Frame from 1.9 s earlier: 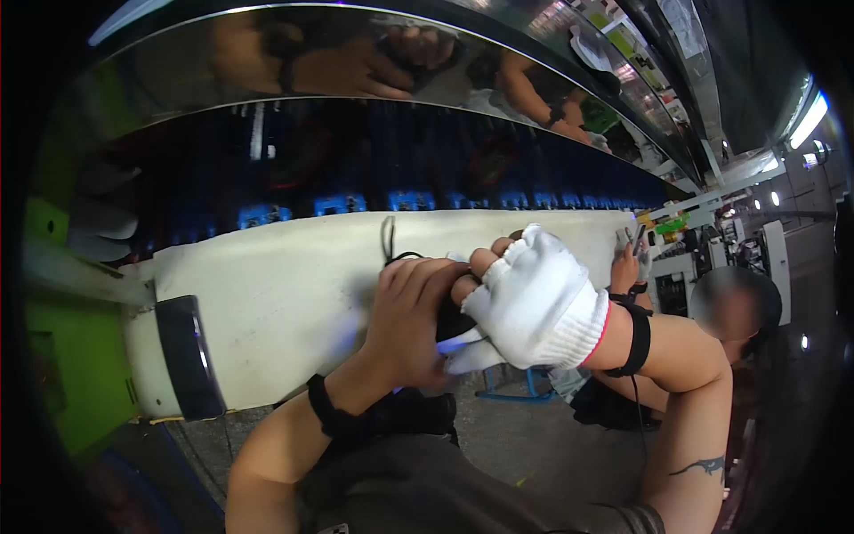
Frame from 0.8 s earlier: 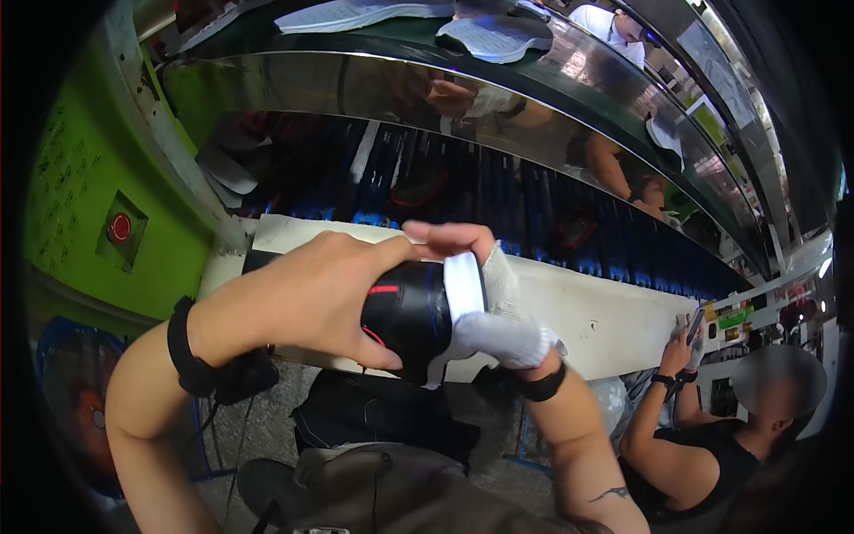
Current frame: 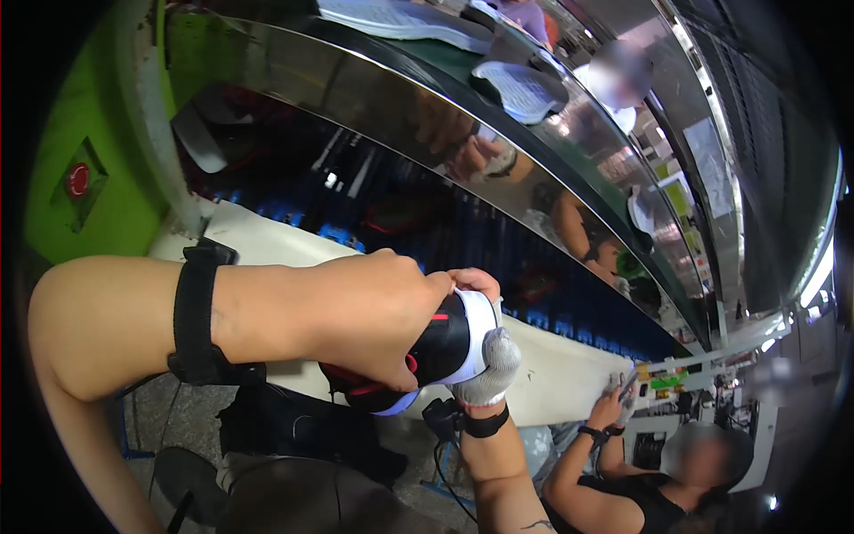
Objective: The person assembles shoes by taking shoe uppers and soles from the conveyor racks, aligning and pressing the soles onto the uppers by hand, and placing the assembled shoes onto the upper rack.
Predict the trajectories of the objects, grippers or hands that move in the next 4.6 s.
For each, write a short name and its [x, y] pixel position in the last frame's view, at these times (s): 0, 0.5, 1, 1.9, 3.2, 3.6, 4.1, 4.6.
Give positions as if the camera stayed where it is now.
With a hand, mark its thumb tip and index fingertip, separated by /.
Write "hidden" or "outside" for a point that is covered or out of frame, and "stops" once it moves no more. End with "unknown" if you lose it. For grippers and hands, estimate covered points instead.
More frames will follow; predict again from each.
black sneaker with white sole: [434, 344] [443, 350] [349, 336] [373, 356] [417, 359] [814, 132] hidden hidden
white sole with black tread: [403, 21] [403, 21] [403, 21] [403, 21] [403, 21] [403, 21] [403, 21] [453, 28]
left hand: [404, 373]/[427, 289] [421, 372]/[453, 292] [331, 364]/[361, 260] [353, 383]/[358, 332] [369, 279]/[376, 287] [356, 318]/[352, 291] [341, 160]/[341, 124] [339, 220]/[352, 180]
right hand: [504, 335]/[466, 267] [495, 303]/[462, 259] [379, 357]/[391, 287] [385, 391]/[417, 352] [457, 386]/[499, 363] unknown

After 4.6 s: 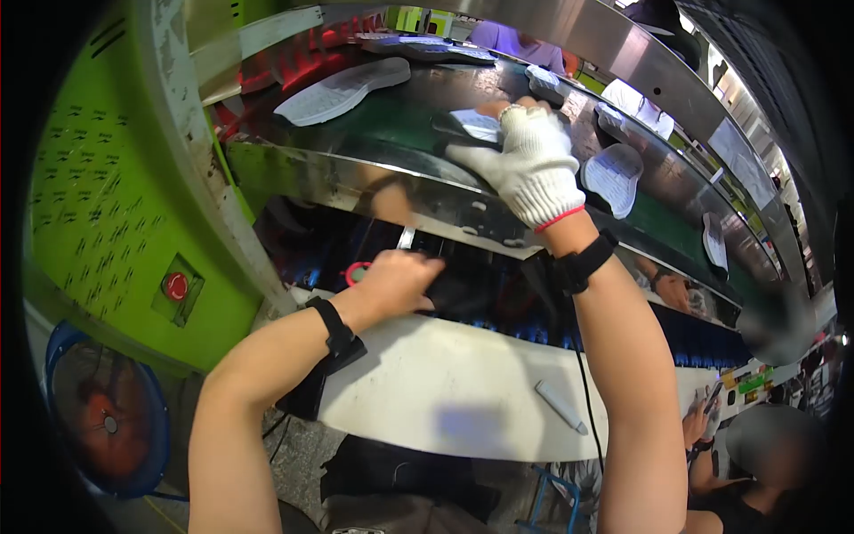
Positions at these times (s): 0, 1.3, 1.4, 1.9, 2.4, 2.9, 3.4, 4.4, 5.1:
black shoe upper with red trim: [434, 283] [474, 423] [476, 426] [482, 427] [489, 433] [487, 432] [472, 425] [488, 433] [442, 405]
white sole with black tread: [486, 127] [550, 365] [552, 367] [497, 464] [496, 481] [498, 487] [456, 470] [425, 461] [402, 428]
left hand: [428, 300]/[433, 264] [461, 423]/[445, 381] [472, 424]/[449, 375] [479, 437]/[483, 399] [504, 503]/[459, 459] [493, 486]/[453, 466] [451, 466]/[441, 432] [474, 432]/[450, 428] [456, 429]/[425, 375]
right hand: [457, 139]/[489, 109] [606, 367]/[601, 358] [605, 369]/[601, 360] [551, 456]/[536, 453] [491, 462]/[526, 462] [489, 473]/[530, 464] [444, 471]/[496, 463] [442, 475]/[485, 469] [433, 439]/[457, 423]

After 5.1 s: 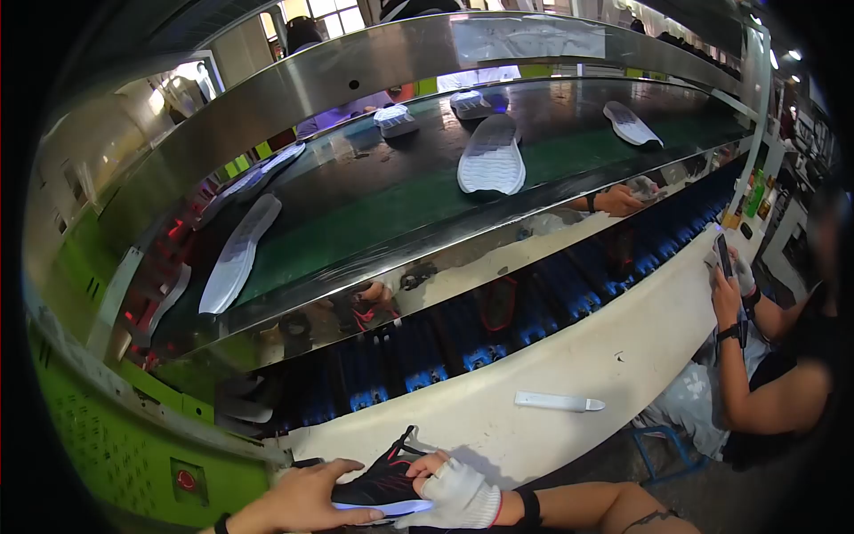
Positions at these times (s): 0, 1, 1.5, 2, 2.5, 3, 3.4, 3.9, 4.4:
black shoe upper with red trim: [384, 483] [452, 445] [457, 436] [443, 432] [459, 451] [347, 491] [358, 470] [363, 460] [399, 456]
white sole with black tread: [384, 510] [474, 456] [465, 451] [455, 451] [463, 465] [381, 485] [384, 448] [376, 434] [419, 438]
left hand: [381, 504]/[353, 467] [469, 498]/[450, 455] [472, 469]/[437, 460] [472, 468]/[438, 451] [468, 494]/[463, 422] [378, 521]/[348, 455] [361, 495]/[342, 435] [368, 472]/[344, 421] [396, 467]/[388, 390]
right hand: [407, 510]/[422, 487] [483, 465]/[468, 401] [466, 472]/[477, 402] [465, 461]/[451, 405] [463, 460]/[498, 427] [417, 482]/[405, 445] [372, 456]/[356, 412] [360, 429]/[354, 390] [398, 414]/[380, 395]

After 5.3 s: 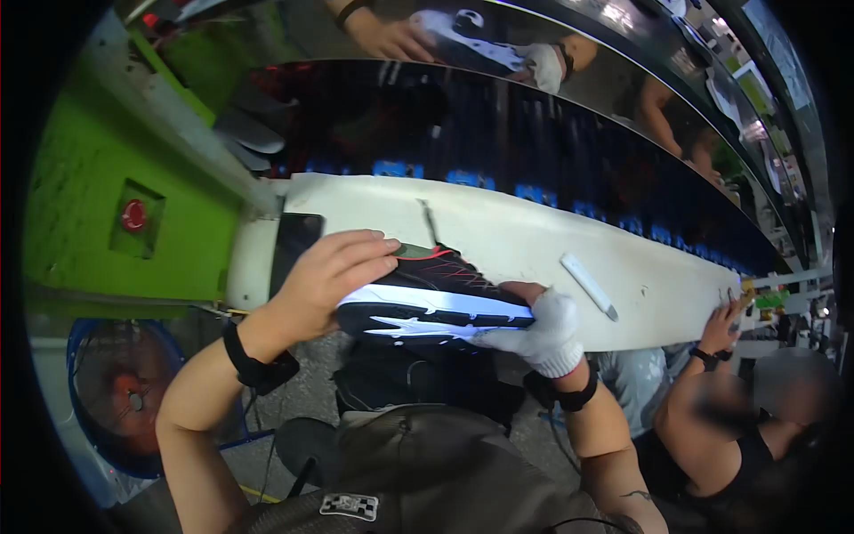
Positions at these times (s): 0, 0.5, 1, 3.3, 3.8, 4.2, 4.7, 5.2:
black shoe upper with red trim: [438, 278] [473, 283] [480, 285] hidden hidden hidden hidden hidden
white sole with black tread: [434, 315] [469, 317] [488, 321] hidden hidden hidden hidden hidden
left hand: [371, 299]/[396, 256] [438, 325]/[449, 269] [439, 272]/[433, 255] unknown
right hand: [476, 334]/[502, 283] [489, 326]/[520, 279] [530, 325]/[559, 295] unknown

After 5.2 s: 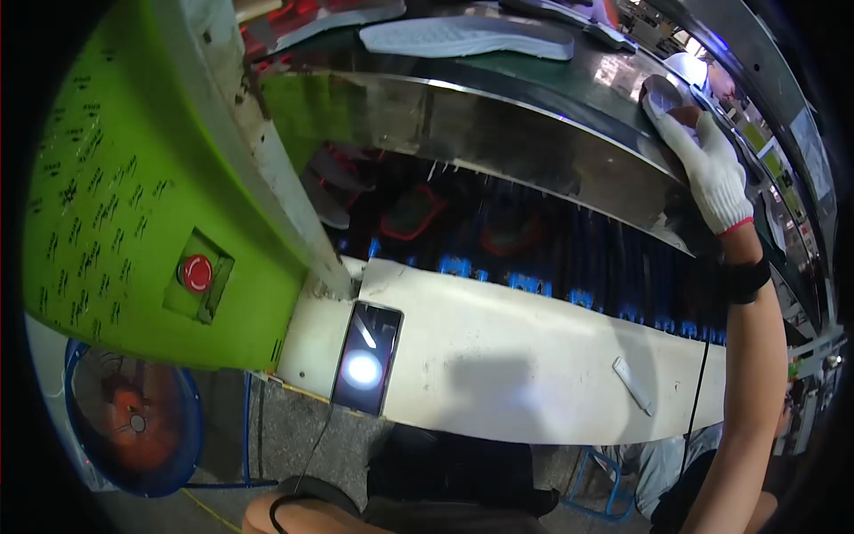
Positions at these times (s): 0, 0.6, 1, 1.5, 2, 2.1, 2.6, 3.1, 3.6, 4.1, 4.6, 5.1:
white sole with black tread: [467, 37] [467, 37] [467, 37] [467, 37] [467, 37] [467, 37] [467, 37] [467, 37] [467, 37] [467, 37] [467, 37] [614, 86]
left hand: outside outside/[449, 533] [473, 505]/[479, 509] [504, 518]/[506, 506] [513, 530]/[502, 522] [511, 533]/[499, 526] outside unknown
right hand: [665, 113]/[676, 114] [662, 115]/[680, 120] [669, 121]/[688, 124] [682, 122]/[692, 121] [681, 117]/[694, 108] [682, 117]/[693, 103] [678, 116]/[688, 113] [680, 107]/[693, 118] [625, 107]/[632, 77] [623, 123]/[611, 81] [548, 74]/[550, 50] [620, 122]/[646, 102]

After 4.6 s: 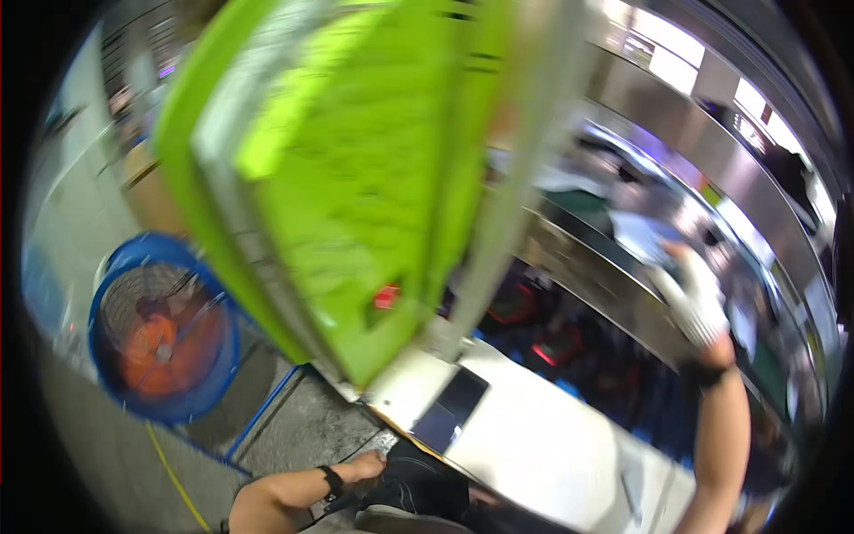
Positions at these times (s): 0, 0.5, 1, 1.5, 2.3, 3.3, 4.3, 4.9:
black shoe upper with red trim: [558, 344] [558, 344] [573, 344] [553, 472] [538, 463] [530, 471] [621, 445] [614, 469]
white sole with black tread: [646, 238] [697, 276] [701, 278] [700, 277] [701, 280] [709, 284] [656, 470] [665, 490]
left hand: [387, 463]/[386, 466] [589, 395]/[593, 375] [593, 356]/[590, 334] [557, 476]/[579, 473] [543, 506]/[566, 507] [538, 507]/[559, 505] [623, 460]/[636, 428] [629, 491]/[625, 448]
right hand: [663, 270]/[669, 249] [691, 308]/[711, 296] [693, 310]/[713, 297] [691, 309]/[714, 294] [697, 308]/[712, 302] [702, 308]/[720, 312] [706, 462]/[700, 458] [703, 475]/[689, 467]

